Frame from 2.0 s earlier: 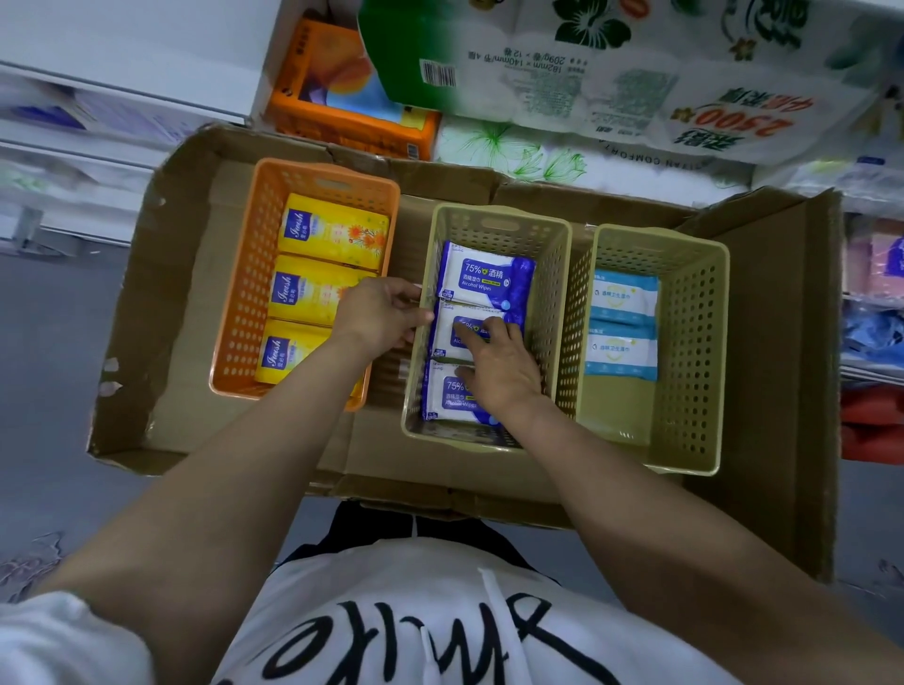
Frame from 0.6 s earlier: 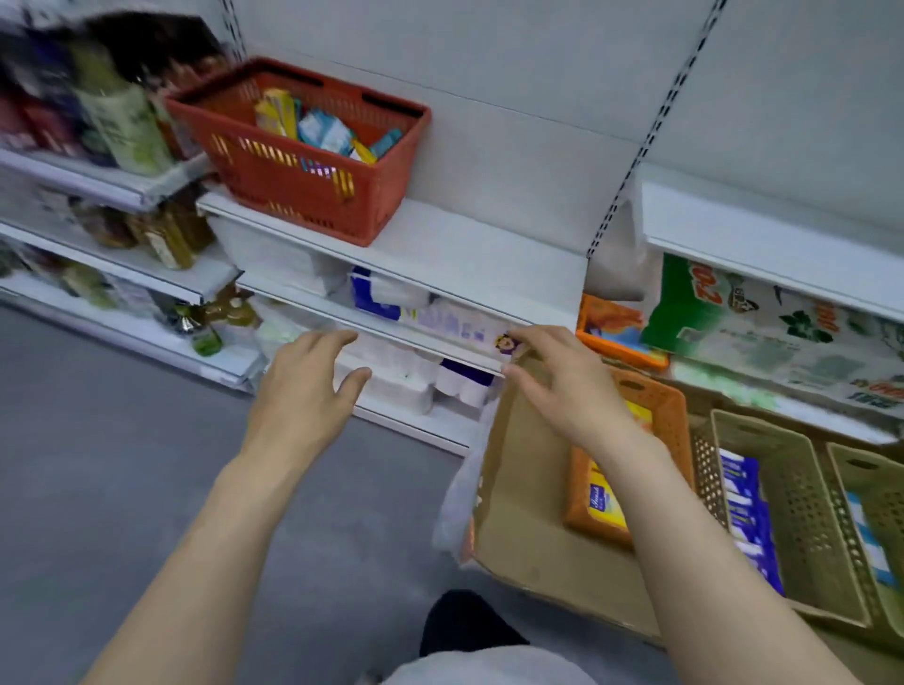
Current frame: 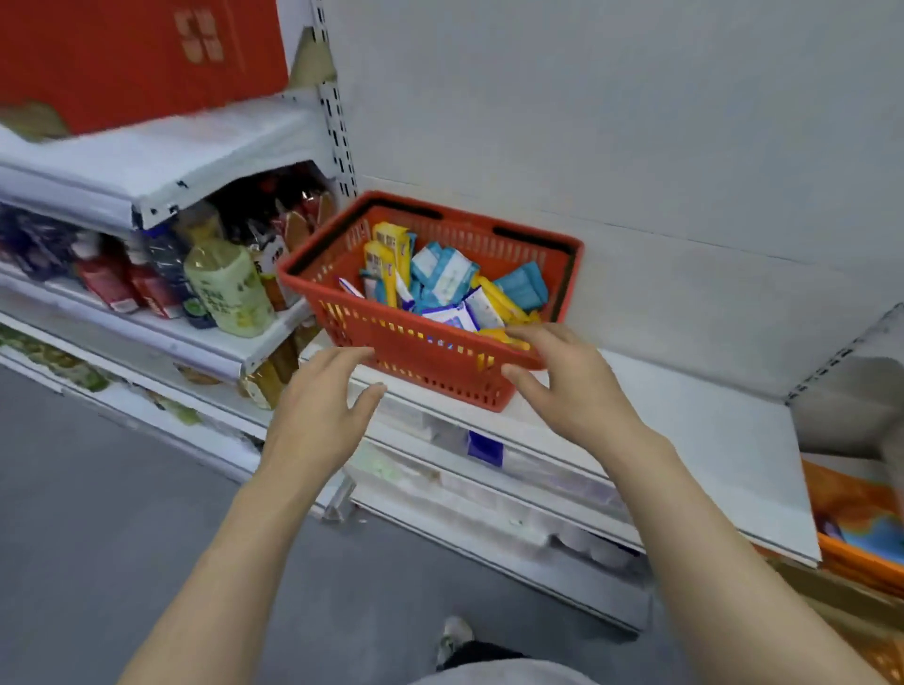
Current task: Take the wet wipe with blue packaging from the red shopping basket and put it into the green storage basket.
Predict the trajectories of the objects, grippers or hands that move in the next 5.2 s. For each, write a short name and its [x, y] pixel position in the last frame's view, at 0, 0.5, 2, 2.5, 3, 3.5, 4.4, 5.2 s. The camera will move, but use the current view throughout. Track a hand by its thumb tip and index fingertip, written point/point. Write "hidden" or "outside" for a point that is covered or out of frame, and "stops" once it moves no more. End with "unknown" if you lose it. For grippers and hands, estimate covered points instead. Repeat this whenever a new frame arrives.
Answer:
blue alcohol wet wipe pack: hidden hidden [440, 229] [433, 278] [630, 460] outside outside outside
blue alcohol wet wipe pack: hidden [434, 309] [391, 225] [396, 225] [525, 391] outside outside outside
left hand: [379, 384]/[369, 349] [403, 269]/[402, 251] [422, 216]/[428, 236] [423, 255]/[429, 241] [545, 398]/[554, 378] outside outside outside
right hand: [509, 371]/[509, 334] [463, 290]/[476, 274] [440, 264]/[438, 247] [428, 269]/[456, 245] [620, 462]/[650, 468] outside outside outside

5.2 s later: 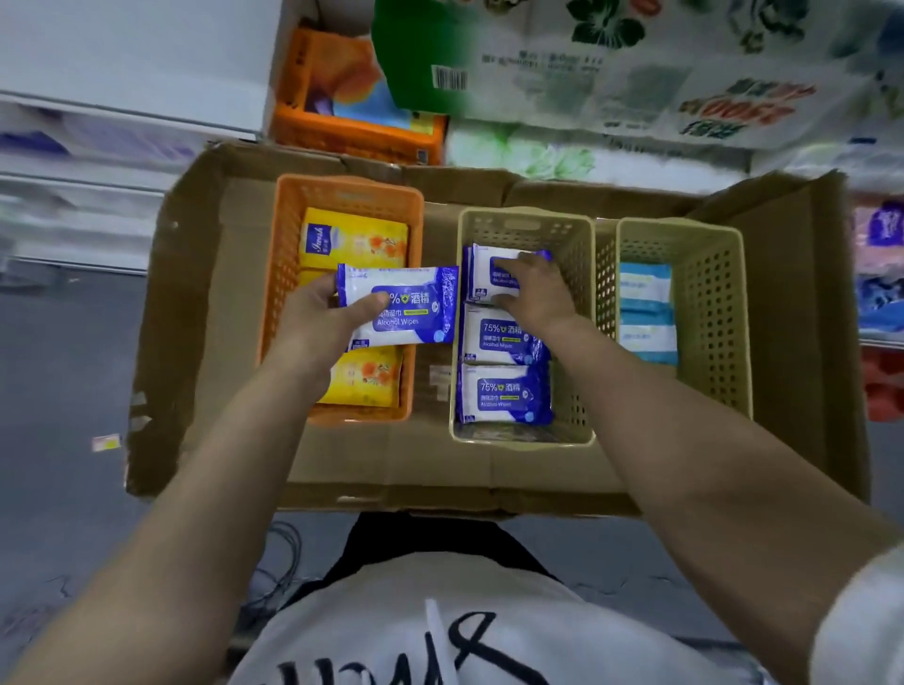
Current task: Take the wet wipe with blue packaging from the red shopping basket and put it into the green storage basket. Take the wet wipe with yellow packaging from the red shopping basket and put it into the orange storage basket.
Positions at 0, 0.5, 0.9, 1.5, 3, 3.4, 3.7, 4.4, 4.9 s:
blue alcohol wet wipe pack: [398, 305] [510, 310] [517, 325] [498, 336] [505, 344] stops
left hand: [389, 294]/[378, 284] [483, 288]/[472, 276] [462, 305]/[452, 288] [464, 304]/[453, 282] outside outside outside outside outside
right hand: [494, 296]/[501, 261] [512, 299]/[517, 280] [514, 316]/[519, 294] [495, 334]/[508, 301] outside outside outside outside outside

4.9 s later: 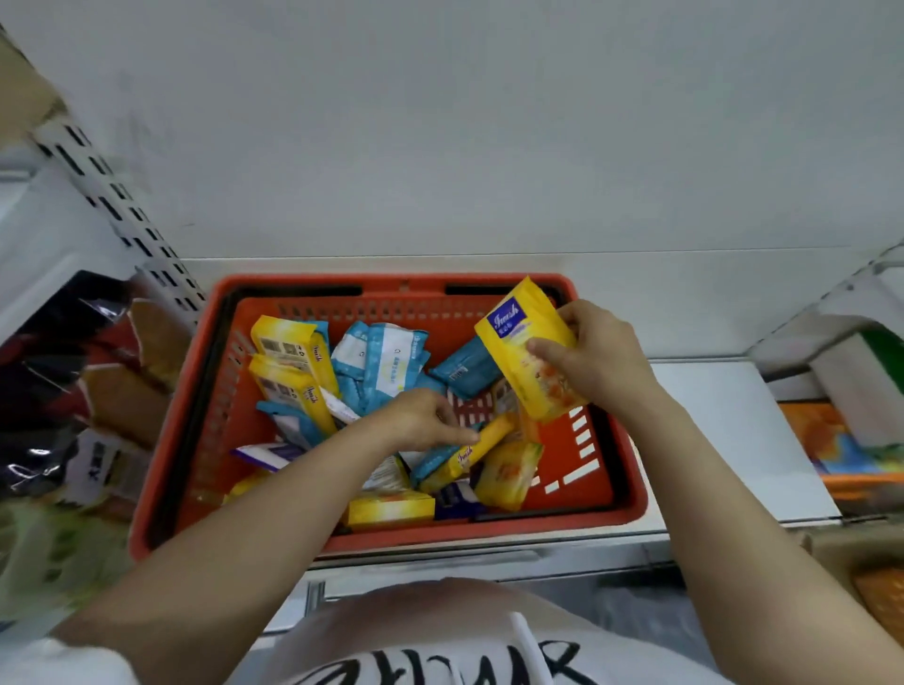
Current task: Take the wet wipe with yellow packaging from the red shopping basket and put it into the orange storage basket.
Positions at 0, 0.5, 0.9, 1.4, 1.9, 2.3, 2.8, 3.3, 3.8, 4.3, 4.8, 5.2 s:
yellow wet wipe pack: [531, 349] [510, 358] [515, 354] [438, 351] [435, 366] [585, 437] outside outside outside outside outside outside
yellow wet wipe pack: [469, 453] [468, 455] [440, 424] [368, 326] [376, 356] [507, 436] outside outside outside outside outside outside
left hand: [481, 439]/[455, 433] [486, 463]/[467, 421] [425, 410]/[420, 413] [375, 343]/[365, 350] [378, 347]/[347, 329] [508, 386]/[468, 306] outside outside outside outside outside outside
right hand: [529, 339]/[553, 319] [504, 346]/[532, 324] [510, 336]/[534, 322] [438, 333]/[438, 334] [388, 356]/[405, 343] [542, 455]/[559, 409] outside outside outside outside outside outside

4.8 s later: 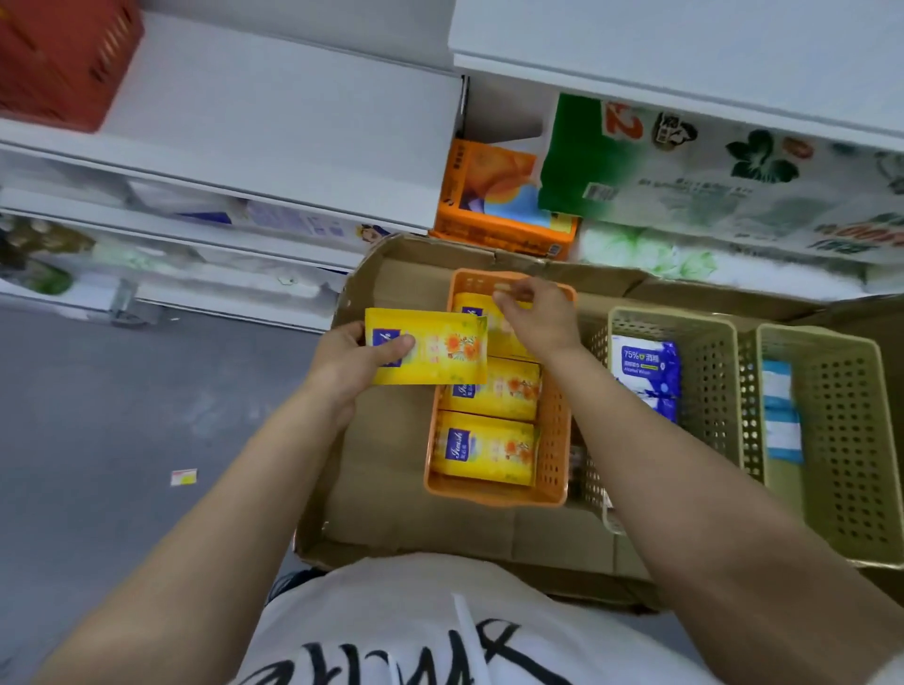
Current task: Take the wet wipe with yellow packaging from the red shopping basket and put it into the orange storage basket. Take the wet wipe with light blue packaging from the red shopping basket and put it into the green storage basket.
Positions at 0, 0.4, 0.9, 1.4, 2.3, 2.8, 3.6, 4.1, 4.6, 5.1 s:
yellow wet wipe pack: [427, 347] [504, 361] [489, 385] [486, 385] [482, 392] stops
left hand: [414, 342]/[400, 335] [450, 333]/[432, 326] [447, 367]/[440, 359] [448, 367]/[441, 359] [303, 286]/[304, 253] outside outside outside outside outside
right hand: [492, 296]/[507, 285] [512, 352]/[522, 328] [483, 377]/[497, 345] [470, 377]/[500, 346] [450, 277]/[472, 245] outside outside outside outside outside

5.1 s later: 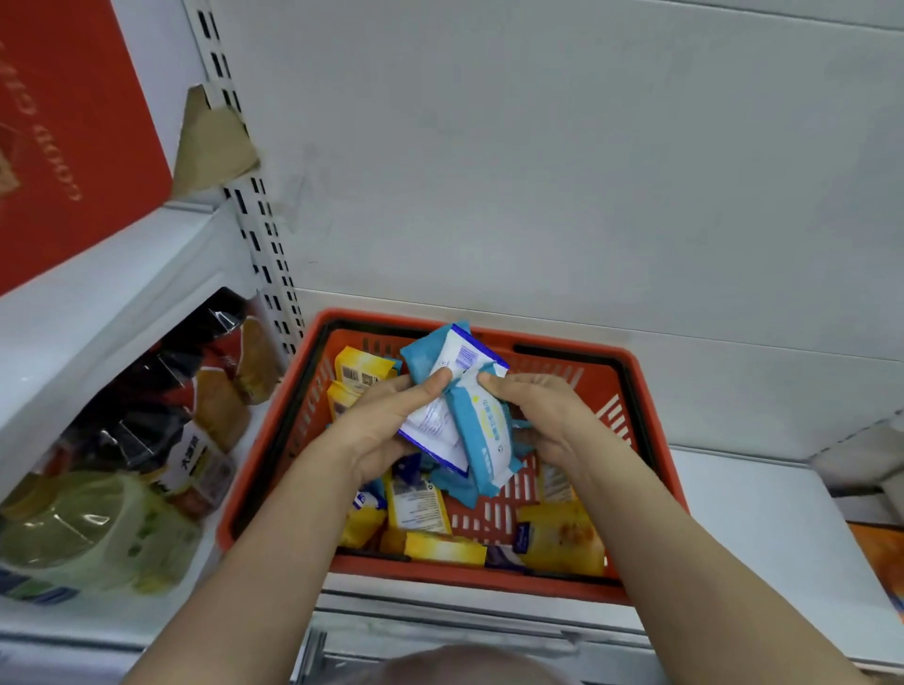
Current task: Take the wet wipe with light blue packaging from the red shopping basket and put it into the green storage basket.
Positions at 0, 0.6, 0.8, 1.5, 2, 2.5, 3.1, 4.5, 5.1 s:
light blue wet wipe pack: [482, 431] [440, 389] [482, 378] outside outside outside outside outside outside
blue alcohol wet wipe pack: [445, 395] [383, 381] [405, 385] [759, 559] outside outside outside outside outside
light blue wet wipe pack: [428, 356] [343, 360] [356, 360] [731, 534] outside outside outside outside outside
left hand: [455, 377]/[457, 381] [398, 379]/[392, 370] [408, 383]/[400, 372] [799, 641]/[775, 581] outside outside outside outside outside
right hand: [475, 381]/[477, 393] [450, 398]/[464, 399] [480, 395]/[514, 374] outside outside outside outside outside outside

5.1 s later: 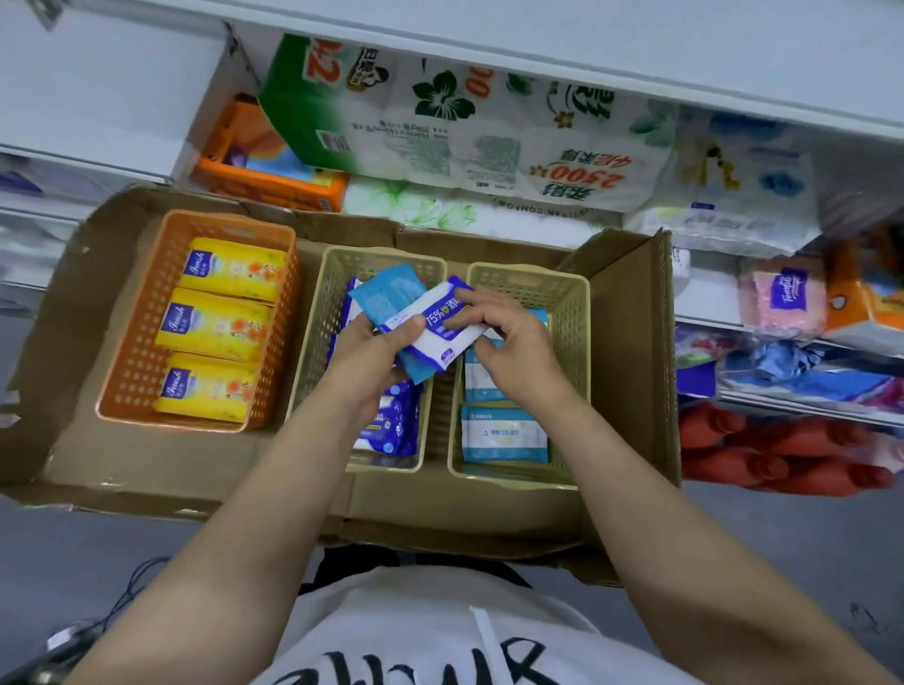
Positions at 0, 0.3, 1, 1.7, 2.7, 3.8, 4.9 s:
blue alcohol wet wipe pack: [441, 323] [414, 340] [386, 364] [367, 379] [352, 361] stops
light blue wet wipe pack: [394, 308] [364, 306] [249, 302] [280, 314] [472, 326] [507, 374] [514, 381]
left hand: [422, 314]/[413, 307] [392, 331]/[383, 311] [276, 309]/[272, 292] [292, 326]/[287, 314] [458, 316]/[447, 304] [475, 330]/[465, 326] [439, 306]/[422, 293]
right hand: [479, 343]/[452, 324] [422, 325]/[449, 282] [382, 357]/[396, 345] [355, 389]/[372, 380] [479, 324]/[488, 315] [516, 366]/[518, 347] [521, 328]/[527, 303]

